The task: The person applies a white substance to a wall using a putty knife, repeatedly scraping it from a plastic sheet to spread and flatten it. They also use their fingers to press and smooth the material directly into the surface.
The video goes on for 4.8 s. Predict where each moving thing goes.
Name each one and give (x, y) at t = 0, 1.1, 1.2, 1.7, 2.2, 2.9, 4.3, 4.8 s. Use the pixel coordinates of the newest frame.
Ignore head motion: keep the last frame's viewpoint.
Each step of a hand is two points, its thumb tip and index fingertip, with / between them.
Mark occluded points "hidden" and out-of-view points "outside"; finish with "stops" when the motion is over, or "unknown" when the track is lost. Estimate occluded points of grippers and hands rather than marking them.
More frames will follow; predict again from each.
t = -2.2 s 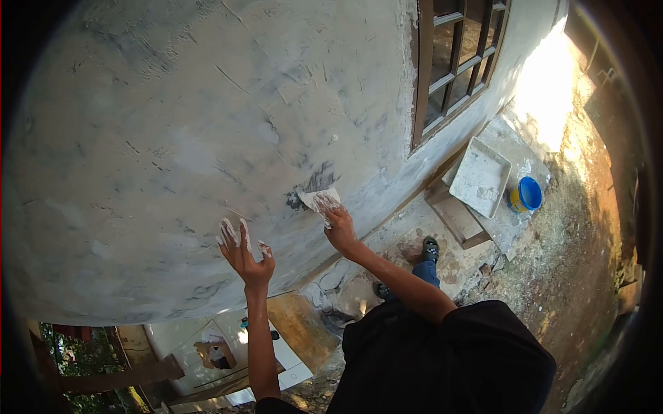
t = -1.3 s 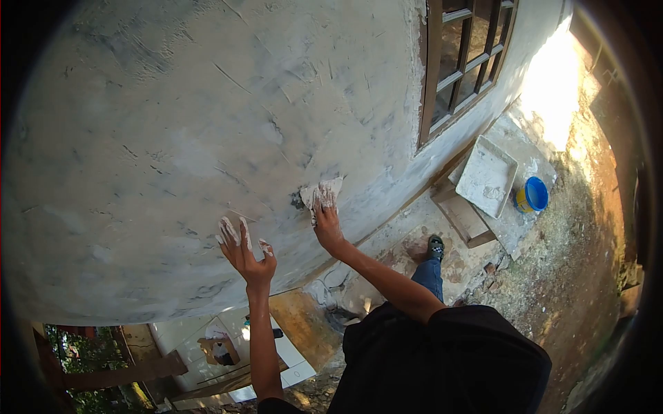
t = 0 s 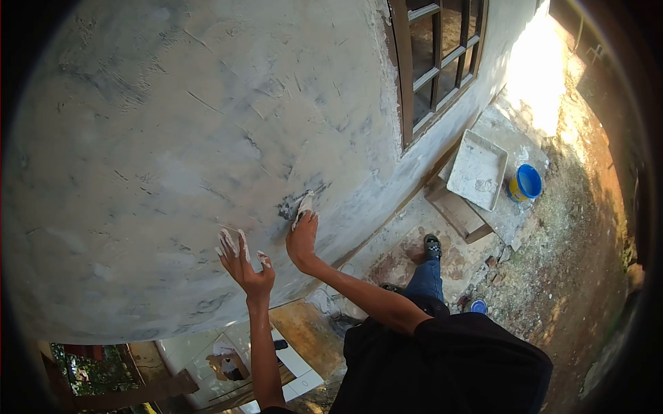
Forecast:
putty-coated flat plastic scraper: (306, 206) (336, 189) (325, 196) (339, 191) (299, 224) (312, 209) (323, 190) (353, 184)
right hand: (295, 230)/(305, 213) (335, 206)/(338, 198) (319, 216)/(325, 204) (334, 212)/(338, 199) (308, 240)/(307, 225) (319, 225)/(319, 209) (327, 207)/(323, 190) (354, 198)/(353, 184)

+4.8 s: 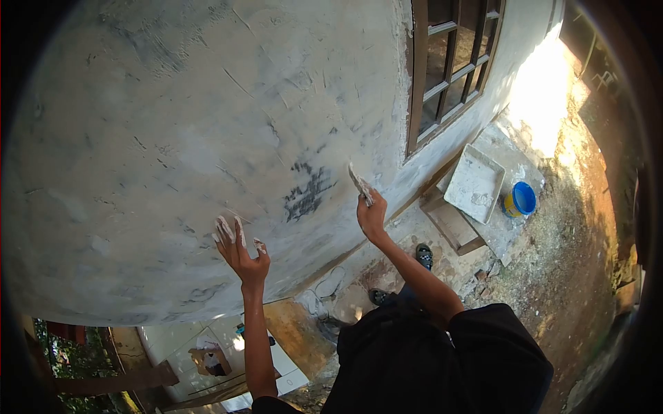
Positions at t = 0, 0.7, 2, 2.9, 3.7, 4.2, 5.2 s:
putty-coated flat plastic scraper: (359, 183) (311, 217) (323, 160) (333, 164) (333, 141) (342, 119) (329, 160)
left hand: (252, 241)/(237, 218) (256, 234)/(241, 212) (254, 234)/(234, 213) (255, 228)/(234, 206) (256, 229)/(234, 210) (254, 231)/(233, 210) (261, 225)/(239, 203)
right hand: (359, 197)/(359, 184) (324, 227)/(318, 213) (333, 179)/(322, 158) (347, 182)/(333, 159) (342, 176)/(333, 149) (344, 153)/(336, 122) (341, 187)/(329, 160)

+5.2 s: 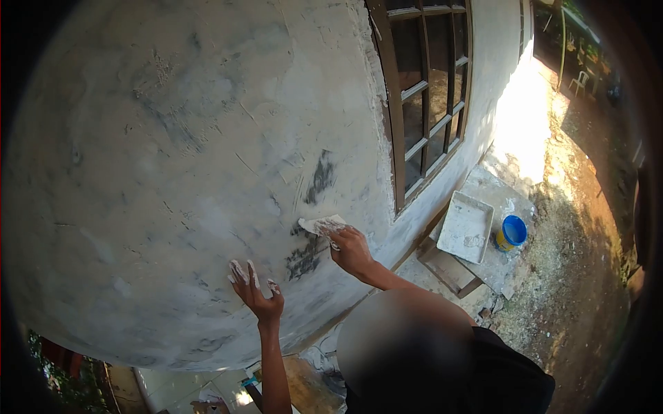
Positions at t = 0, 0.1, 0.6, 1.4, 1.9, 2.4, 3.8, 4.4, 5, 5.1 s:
putty-coated flat plastic scraper: (322, 225) (332, 189) (317, 220) (328, 222) (304, 256) (349, 216) (355, 218) (348, 248) (340, 270) (337, 279)
left hand: (267, 280)/(249, 261) (265, 280)/(246, 261) (264, 283)/(243, 265) (265, 285)/(245, 268) (264, 289)/(242, 272) (255, 300)/(235, 284) (286, 272)/(272, 250) (349, 276)/(348, 272) (350, 281)/(342, 280) (349, 282)/(343, 281)
right hand: (334, 246)/(322, 225) (343, 208)/(332, 187) (325, 240)/(309, 224) (335, 240)/(324, 220) (317, 268)/(308, 255) (351, 226)/(347, 220) (374, 221)/(364, 210) (364, 247)/(356, 245) (363, 272)/(358, 274) (361, 277)/(356, 281)

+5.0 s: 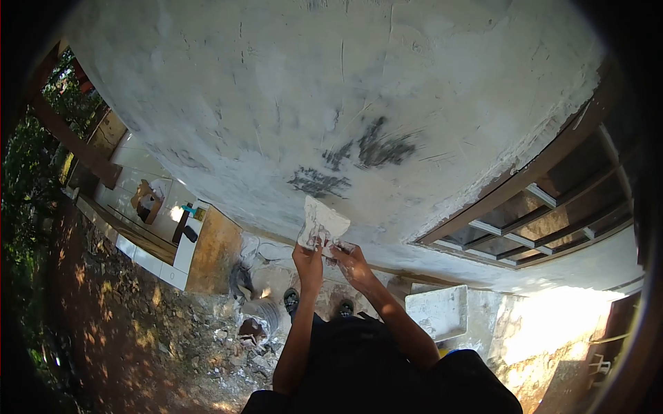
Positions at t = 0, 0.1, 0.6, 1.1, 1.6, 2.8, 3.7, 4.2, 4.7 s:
putty-coated flat plastic scraper: (322, 225) (313, 227) (295, 201) (310, 185) (328, 184) (298, 195) (307, 186) (281, 210) (305, 217)
left hand: (317, 242)/(315, 232) (317, 241)/(316, 234) (301, 208)/(303, 207) (333, 191)/(313, 192) (348, 189)/(338, 191) (305, 196)/(306, 197) (324, 198)/(328, 196) (290, 219)/(292, 213) (302, 233)/(298, 224)
right hand: (333, 249)/(328, 245) (327, 250)/(321, 247) (364, 250)/(356, 252) (374, 249)/(368, 254) (383, 246)/(373, 249) (384, 245)/(376, 250) (365, 241)/(359, 247) (367, 254)/(358, 254) (338, 237)/(333, 238)

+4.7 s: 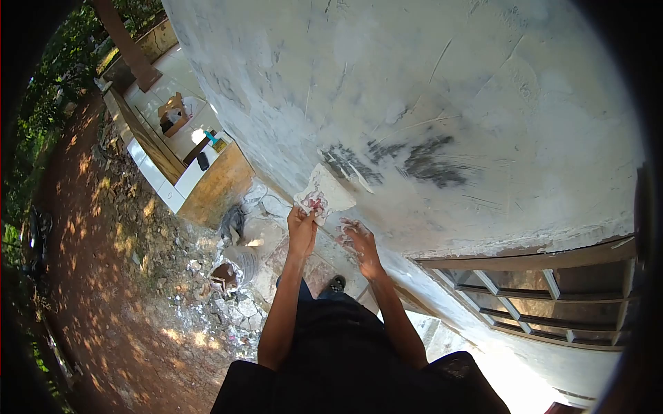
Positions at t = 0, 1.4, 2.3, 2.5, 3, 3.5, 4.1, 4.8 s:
putty-coated flat plastic scraper: (323, 195) (337, 196) (331, 192) (333, 194) (333, 195) (331, 194) (339, 200) (371, 216)
left hand: (314, 209)/(314, 199) (312, 205)/(320, 201) (307, 198)/(314, 193) (308, 200)/(314, 196) (309, 202)/(315, 198) (307, 200)/(314, 196) (316, 208)/(322, 204) (325, 213)/(337, 207)
right hand: (348, 230)/(343, 228) (329, 209)/(335, 205) (334, 199)/(333, 197) (335, 205)/(334, 202) (348, 201)/(341, 203) (337, 203)/(336, 202) (335, 198)/(337, 198) (353, 226)/(362, 223)

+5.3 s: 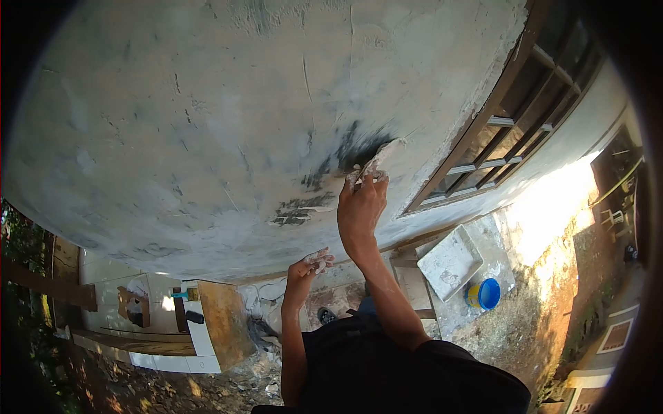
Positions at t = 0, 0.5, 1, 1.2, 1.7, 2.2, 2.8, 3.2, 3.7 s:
putty-coated flat plastic scraper: (377, 162) (336, 169) (336, 176) (334, 177) (341, 177) (412, 162) (378, 137) (370, 150) (369, 150)
left hand: (321, 262)/(326, 250) (309, 254)/(312, 240) (314, 255)/(318, 243) (316, 259)/(321, 247) (323, 266)/(327, 253) (326, 267)/(331, 255) (320, 260)/(326, 250) (319, 247)/(324, 236) (334, 243)/(338, 230)
right hand: (350, 182)/(365, 171) (320, 185)/(330, 174) (332, 204)/(330, 191) (336, 201)/(331, 190) (355, 206)/(350, 195) (420, 177)/(422, 167) (363, 171)/(373, 146) (365, 178)/(368, 157) (361, 181)/(365, 165)

